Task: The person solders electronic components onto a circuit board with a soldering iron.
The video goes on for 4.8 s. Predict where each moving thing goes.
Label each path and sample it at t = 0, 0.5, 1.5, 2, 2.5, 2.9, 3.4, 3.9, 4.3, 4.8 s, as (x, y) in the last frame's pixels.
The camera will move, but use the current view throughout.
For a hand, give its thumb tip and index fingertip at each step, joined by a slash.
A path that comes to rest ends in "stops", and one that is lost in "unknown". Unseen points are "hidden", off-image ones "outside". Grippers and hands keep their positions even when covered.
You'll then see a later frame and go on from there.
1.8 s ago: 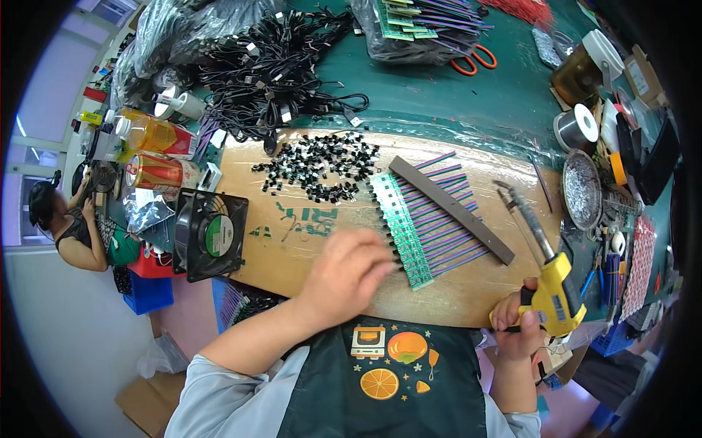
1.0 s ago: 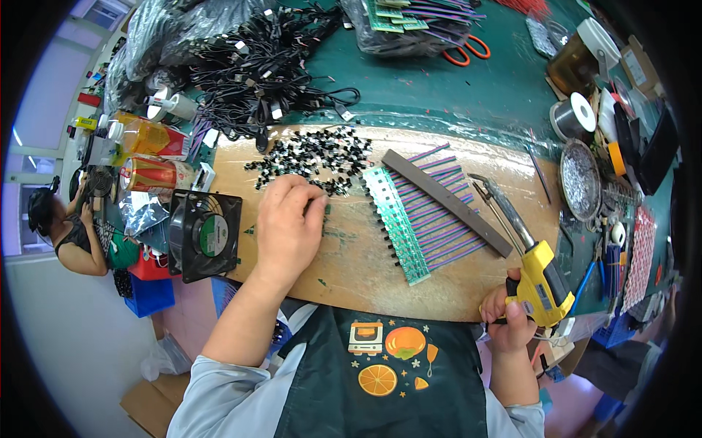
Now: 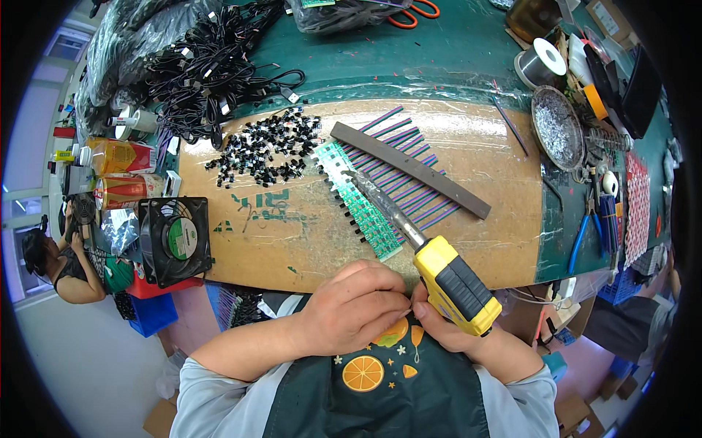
yellow soldering gun: (445, 274) (474, 305) (468, 311) (470, 312) (470, 313) (549, 277) (579, 239) (541, 250) (513, 279) (459, 280)
small black electronic component: (410, 307) (369, 246) stops
small black electronic component: hidden hidden hidden hidden hidden hidden hidden (290, 179) (344, 239) (417, 319)
left hand: (398, 311)/(404, 301) (363, 254)/(361, 249) stops
right hand: (411, 311)/(411, 296) (444, 340)/(454, 333) (445, 341)/(448, 321) (446, 341)/(449, 326) (449, 340)/(452, 327) (518, 308)/(517, 263) (552, 261)/(550, 225) (509, 281)/(505, 238) (461, 320)/(471, 274) (412, 319)/(415, 303)

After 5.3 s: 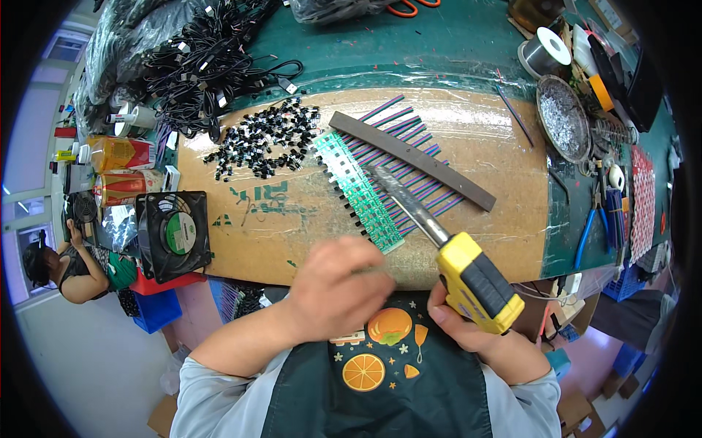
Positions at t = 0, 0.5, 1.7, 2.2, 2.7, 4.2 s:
yellow soldering gun: (469, 272) (477, 310) (475, 311) (478, 314) (480, 313) (556, 203)
green circuit board strip with ribbon wires: (359, 193) (359, 193) (359, 193) (359, 193) (359, 193) (366, 204)
small black electronic component: (398, 282) (376, 250) stops
left hand: (383, 288)/(388, 279) (367, 256)/(367, 253) (367, 255)/(368, 251) (366, 256)/(367, 252) (367, 255)/(367, 252) (377, 184)/(378, 164)
right hand: (427, 314)/(432, 300) (452, 340)/(454, 316) (451, 339)/(456, 318) (452, 341)/(458, 320) (455, 339)/(460, 329) (525, 236)/(528, 185)

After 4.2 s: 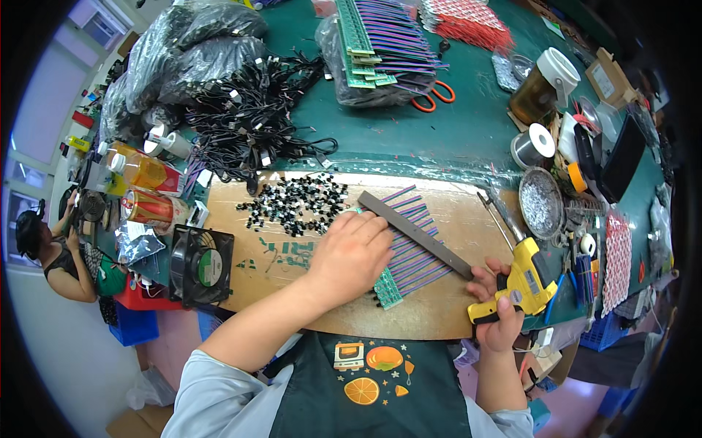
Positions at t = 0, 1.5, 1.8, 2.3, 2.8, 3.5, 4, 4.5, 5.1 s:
yellow soldering gun: (529, 272) (525, 282) (517, 288) (458, 276) (426, 282) (433, 280) (480, 257) (459, 268) (441, 272)
green circuit board strip with ribbon wires: (380, 268) (374, 254) stops
bundled black USB cable: hidden (331, 274) (339, 276) (320, 263) (325, 280) (327, 286) (304, 257) (315, 239) (326, 221)
left hand: (388, 253)/(392, 237) (303, 272)/(309, 262) (339, 283)/(340, 268) (381, 283)/(385, 276) (382, 310)/(393, 299) (375, 322)/(390, 310) (327, 257)/(327, 250) (337, 216)/(342, 210) (338, 217)/(341, 211)
right hand: (501, 298)/(507, 259) (497, 307)/(497, 272) (487, 314)/(490, 277) (419, 309)/(430, 276) (406, 313)/(414, 276) (407, 319)/(404, 296) (440, 297)/(447, 258) (430, 311)/(433, 273) (419, 317)/(422, 285)

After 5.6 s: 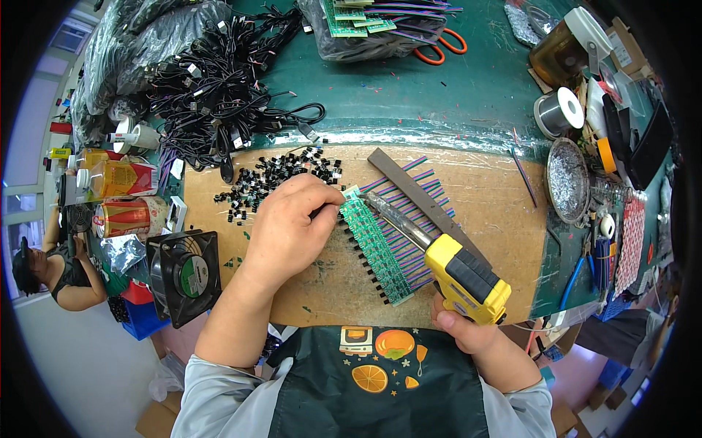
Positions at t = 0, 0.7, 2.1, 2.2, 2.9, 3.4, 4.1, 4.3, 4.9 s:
yellow soldering gun: (457, 270) (455, 263) (446, 256) (448, 256) (457, 263) (450, 263) (464, 260) (469, 259) (481, 248)
bundled black USB cable: (316, 211) hidden hidden hidden hidden hidden hidden hidden (288, 249)
right hand: (432, 321)/(433, 281) (433, 311)/(433, 268) (427, 302)/(430, 258) (429, 302)/(430, 258) (434, 310)/(434, 270) (430, 309)/(429, 275) (438, 308)/(434, 264) (441, 307)/(438, 263) (455, 294)/(451, 252)

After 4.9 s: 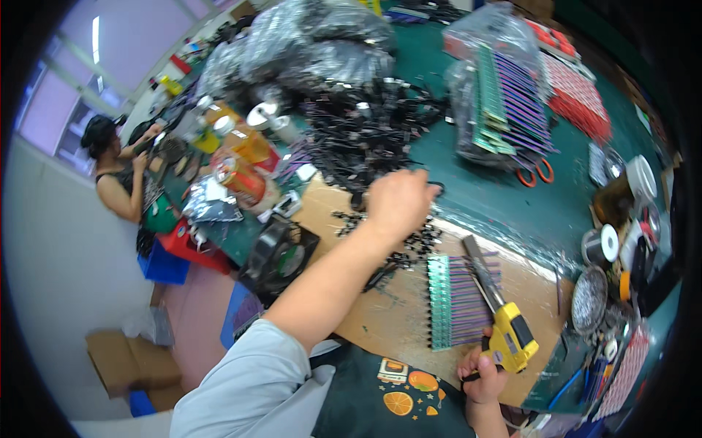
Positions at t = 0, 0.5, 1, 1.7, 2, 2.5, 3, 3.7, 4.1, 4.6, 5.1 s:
yellow soldering gun: (510, 331) (524, 329) (511, 334) (505, 340) (503, 339) (485, 342) (480, 339) stops
bundled black USB cable: (430, 188) (437, 266) (436, 346) (391, 318) hidden hidden hidden (373, 246) stops
left hand: (432, 189)/(419, 184) (434, 274)/(434, 267) (417, 351)/(427, 345) (438, 363)/(436, 354) (412, 320)/(412, 317) (421, 268)/(429, 265) stops
right hand: (480, 358)/(486, 329) (485, 353)/(502, 323) (463, 357)/(492, 324) (455, 363)/(481, 332) (460, 357)/(469, 349) (448, 371)/(459, 364) (447, 369)/(458, 359) (451, 366)/(458, 357) (450, 365)/(458, 354) stops

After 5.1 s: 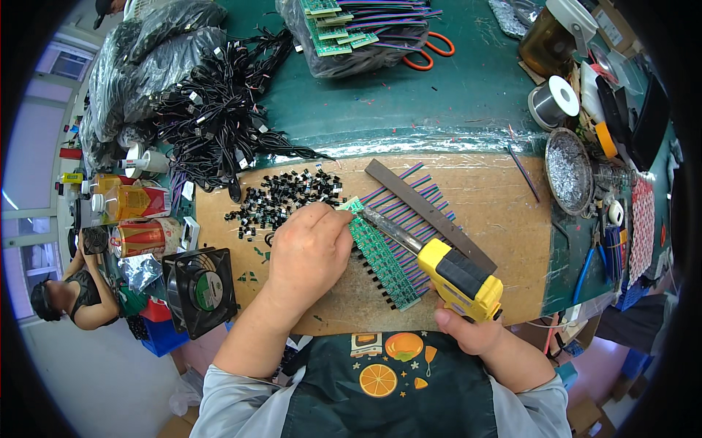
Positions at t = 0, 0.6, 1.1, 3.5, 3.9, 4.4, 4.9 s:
yellow soldering gun: (450, 272) (459, 271) (456, 279) (456, 278) (463, 276) (469, 274) (476, 277)
bundled black USB cable: (269, 238) (270, 238) (268, 238) (264, 242) (287, 234) (316, 225) hidden
bundled black USB cable: (294, 151) (294, 151) (294, 151) (294, 151) (294, 151) (318, 153) (330, 261)
left hand: (342, 223)/(347, 218) (341, 223)/(347, 217) (341, 224)/(346, 218) (338, 227)/(347, 223) (339, 226)/(346, 222) (309, 157)/(313, 143) (350, 245)/(347, 238)
right hand: (432, 318)/(432, 294) (435, 318)/(436, 296) (433, 329)/(437, 314) (433, 324)/(436, 302) (436, 324)/(438, 284) (438, 322)/(441, 279) (435, 322)/(441, 292)

